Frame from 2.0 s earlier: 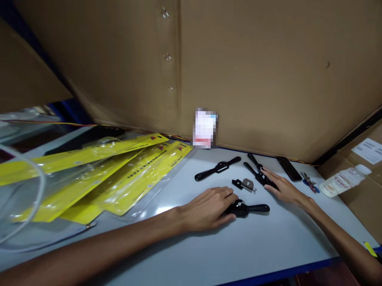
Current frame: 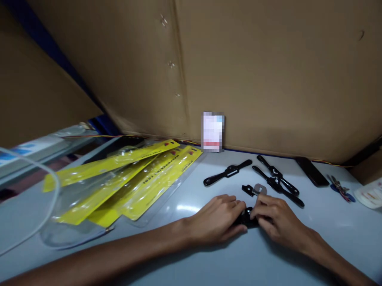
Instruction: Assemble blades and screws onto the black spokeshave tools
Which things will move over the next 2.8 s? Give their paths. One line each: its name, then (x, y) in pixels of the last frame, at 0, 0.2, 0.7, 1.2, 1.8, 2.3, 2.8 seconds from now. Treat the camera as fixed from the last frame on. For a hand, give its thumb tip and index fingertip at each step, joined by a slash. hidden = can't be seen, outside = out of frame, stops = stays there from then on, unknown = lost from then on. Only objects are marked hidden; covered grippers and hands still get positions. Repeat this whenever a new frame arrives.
left hand: (245, 228)/(240, 219) (246, 227)/(240, 220) (248, 229)/(243, 218) (248, 229)/(247, 214) (248, 228)/(247, 214) (247, 230)/(243, 218) (248, 229)/(247, 214)
right hand: (259, 214)/(252, 222) (262, 210)/(252, 214) (257, 218)/(249, 224) (254, 214)/(255, 218) (256, 215)/(250, 221) (252, 214)/(249, 216) (252, 221)/(249, 226)

